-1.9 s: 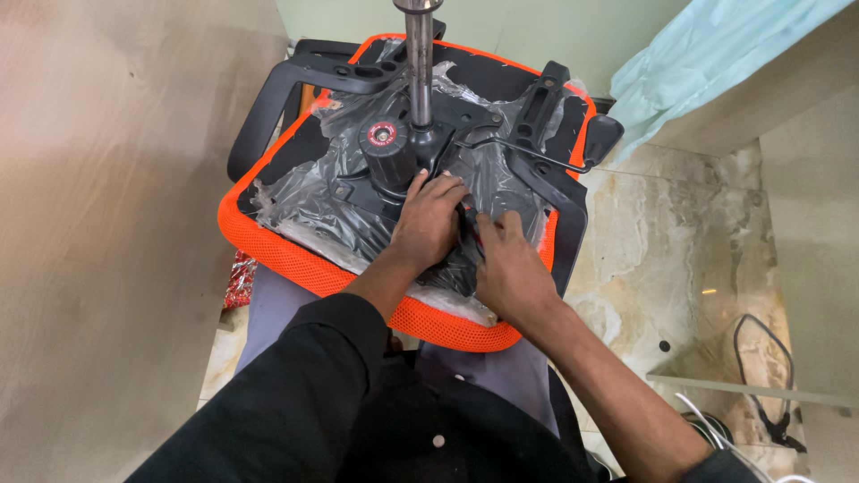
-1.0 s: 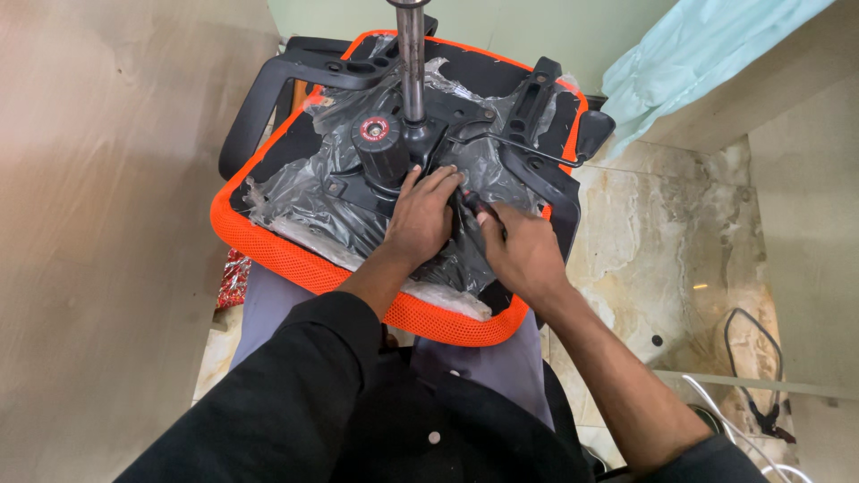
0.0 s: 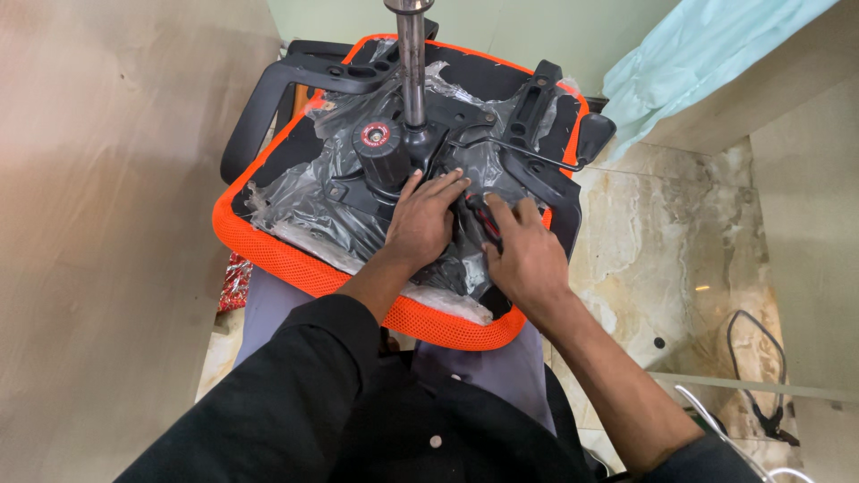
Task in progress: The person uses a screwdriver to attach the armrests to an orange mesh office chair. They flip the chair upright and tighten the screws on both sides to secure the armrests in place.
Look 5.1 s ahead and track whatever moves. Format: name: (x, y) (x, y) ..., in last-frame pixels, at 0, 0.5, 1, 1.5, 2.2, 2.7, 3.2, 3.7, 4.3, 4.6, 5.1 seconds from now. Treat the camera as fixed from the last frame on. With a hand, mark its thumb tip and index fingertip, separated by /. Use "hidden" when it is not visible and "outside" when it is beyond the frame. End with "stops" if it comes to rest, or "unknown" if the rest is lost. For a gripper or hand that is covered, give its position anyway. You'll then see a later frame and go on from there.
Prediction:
black and red screwdriver: (486, 221) (488, 224) (479, 221) (476, 217) (482, 233) (501, 239) (486, 191) (428, 171) (400, 162) stops
left hand: (444, 213)/(466, 179) (446, 212)/(467, 180) (444, 212)/(464, 175) (449, 210)/(465, 174) (373, 202)/(363, 161) (374, 195)/(366, 177) (374, 204)/(376, 185) (367, 209)/(384, 178) (362, 210)/(377, 195) (372, 211)/(374, 194) (378, 211)/(371, 198)
right hand: (487, 247)/(493, 200) (460, 249)/(495, 196) (488, 202)/(477, 225) (473, 204)/(465, 227) (475, 244)/(493, 224) (489, 246)/(511, 232) (486, 185)/(498, 184) (432, 156)/(458, 124) (382, 133)/(413, 114) (377, 134)/(414, 122) (404, 157)/(395, 107)

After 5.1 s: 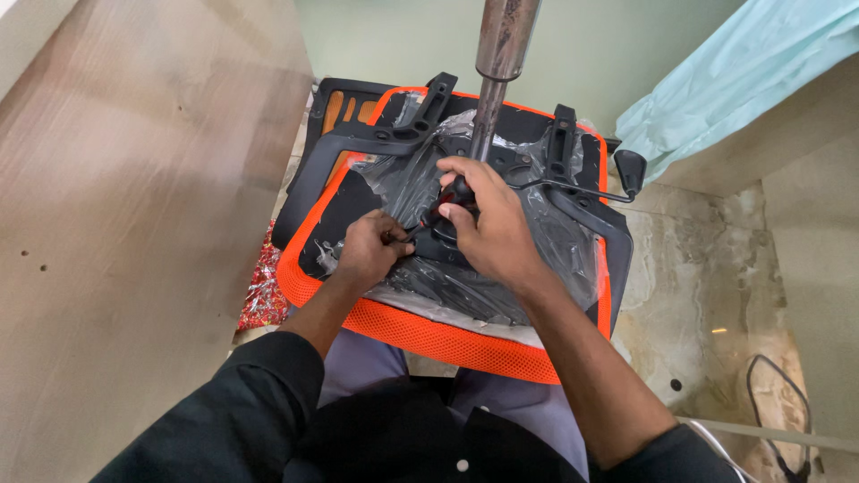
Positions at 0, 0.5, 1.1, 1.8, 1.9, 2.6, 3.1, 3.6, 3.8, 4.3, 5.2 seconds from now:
black and red screwdriver: (442, 205) (426, 212) (438, 214) (440, 211) (437, 214) (423, 206) (436, 208) (442, 208) (438, 204) (438, 197) (422, 198)
left hand: (410, 251)/(404, 239) (411, 253)/(403, 237) (409, 252)/(401, 238) (405, 248)/(405, 234) (409, 249)/(405, 235) (408, 245)/(403, 230) (411, 241)/(409, 229) (415, 241)/(413, 231) (414, 240)/(406, 231) (413, 239)/(414, 223) (417, 241)/(407, 227)
right hand: (450, 211)/(444, 166) (420, 197)/(442, 175) (419, 221)/(447, 194) (429, 212)/(446, 186) (423, 202)/(454, 188) (406, 210)/(412, 180) (429, 218)/(431, 188) (441, 219)/(434, 182) (436, 219)/(429, 178) (428, 208)/(427, 163) (400, 210)/(406, 170)

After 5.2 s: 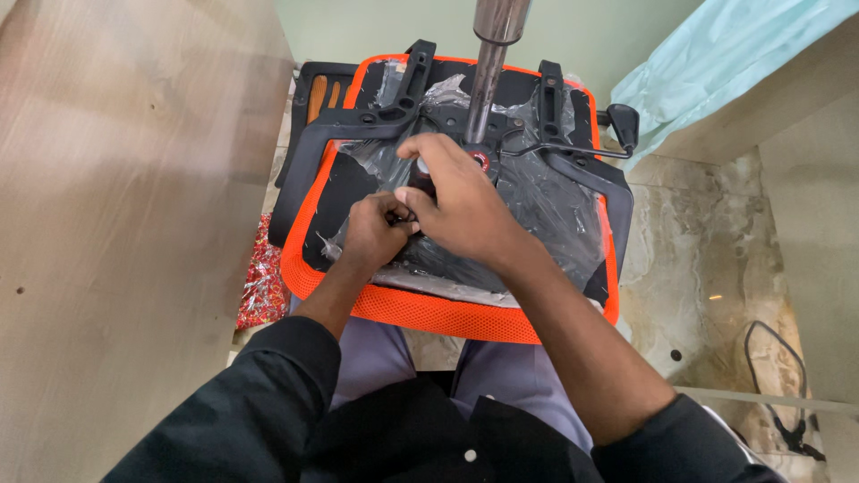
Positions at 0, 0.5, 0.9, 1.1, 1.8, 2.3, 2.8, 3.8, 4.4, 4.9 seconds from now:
black and red screwdriver: (417, 182) (425, 184) (429, 182) (429, 188) (428, 189) (427, 192) (426, 186) (426, 206) (430, 200) (434, 197)
right hand: (397, 194)/(400, 152) (410, 196)/(420, 158) (408, 181)/(430, 156) (429, 200)/(413, 161) (407, 194)/(430, 165) (414, 199)/(422, 167) (417, 187)/(423, 154) (431, 221)/(414, 186) (431, 208)/(418, 175) (436, 208)/(421, 170)

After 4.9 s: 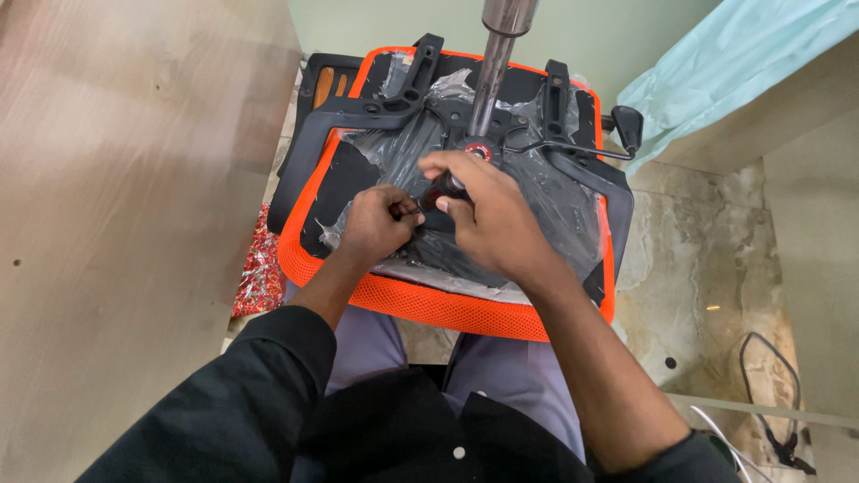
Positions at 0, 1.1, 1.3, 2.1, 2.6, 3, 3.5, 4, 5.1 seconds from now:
black and red screwdriver: (439, 192) (454, 203) (458, 209) (459, 197) (455, 196) (462, 209) (459, 203) (459, 203) (454, 209)
right hand: (441, 202)/(428, 163) (455, 182)/(495, 188) (470, 227)/(468, 194) (461, 201)/(472, 175) (456, 204)/(482, 187) (479, 220)/(470, 199) (463, 211)/(470, 186) (467, 197)/(482, 174) (466, 197)/(487, 195)

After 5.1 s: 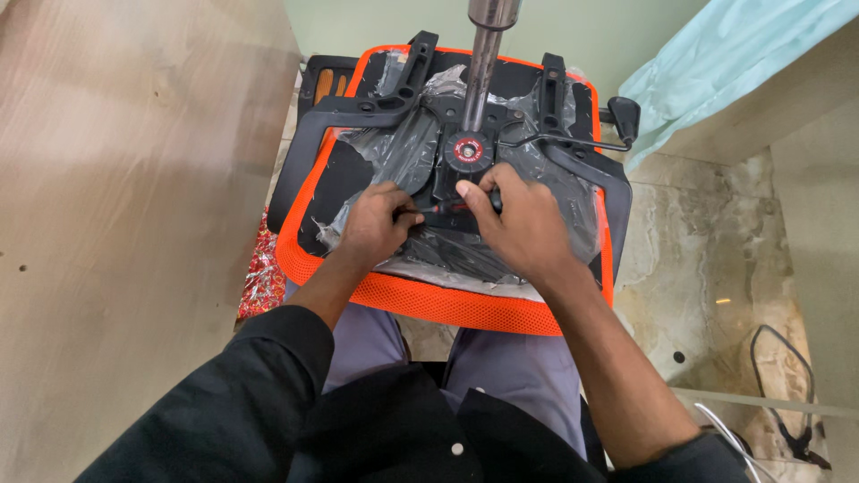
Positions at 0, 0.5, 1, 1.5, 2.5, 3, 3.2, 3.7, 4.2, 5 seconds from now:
black and red screwdriver: (455, 207) (458, 202) (456, 202) (451, 202) (447, 185) (462, 201) (460, 196) (453, 208) (449, 205) (448, 191)
right hand: (467, 194)/(488, 192) (472, 185)/(494, 188) (466, 192)/(492, 183) (455, 198)/(480, 180) (432, 182)/(464, 159) (470, 198)/(498, 193) (481, 205)/(465, 180) (461, 224)/(462, 197) (464, 219)/(449, 182) (448, 180)/(480, 171)

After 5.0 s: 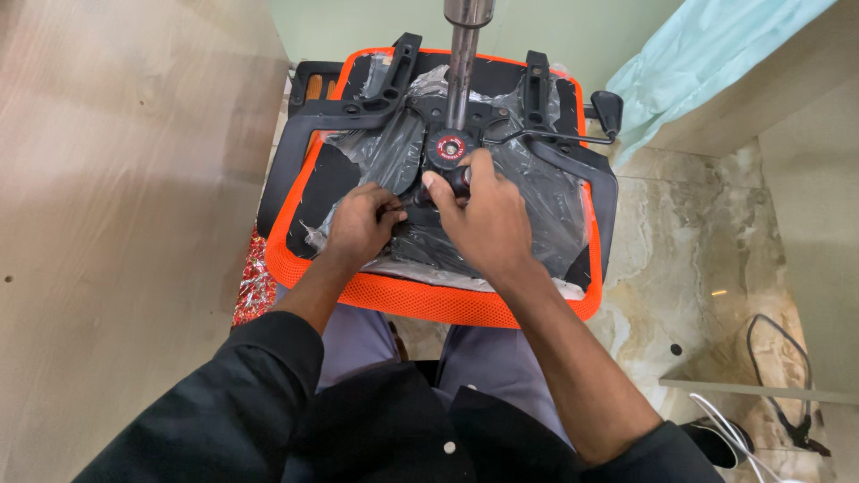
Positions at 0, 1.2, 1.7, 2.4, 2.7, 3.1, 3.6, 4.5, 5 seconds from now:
black and red screwdriver: (434, 192) (429, 204) (427, 196) (428, 199) (430, 195) (429, 191) (381, 203) (339, 186) (327, 170)
left hand: (403, 216)/(395, 207) (399, 214)/(393, 209) (404, 215)/(400, 209) (403, 214)/(399, 207) (401, 211)/(400, 203) (407, 214)/(399, 204) (400, 215)/(388, 203) (358, 206)/(359, 169) (352, 186)/(342, 152)
right hand: (431, 180)/(463, 170) (428, 221)/(428, 175) (408, 216)/(416, 164) (430, 210)/(432, 182) (420, 214)/(431, 166) (406, 187)/(438, 164) (372, 223)/(372, 181) (380, 206)/(381, 200) (380, 205)/(379, 194)

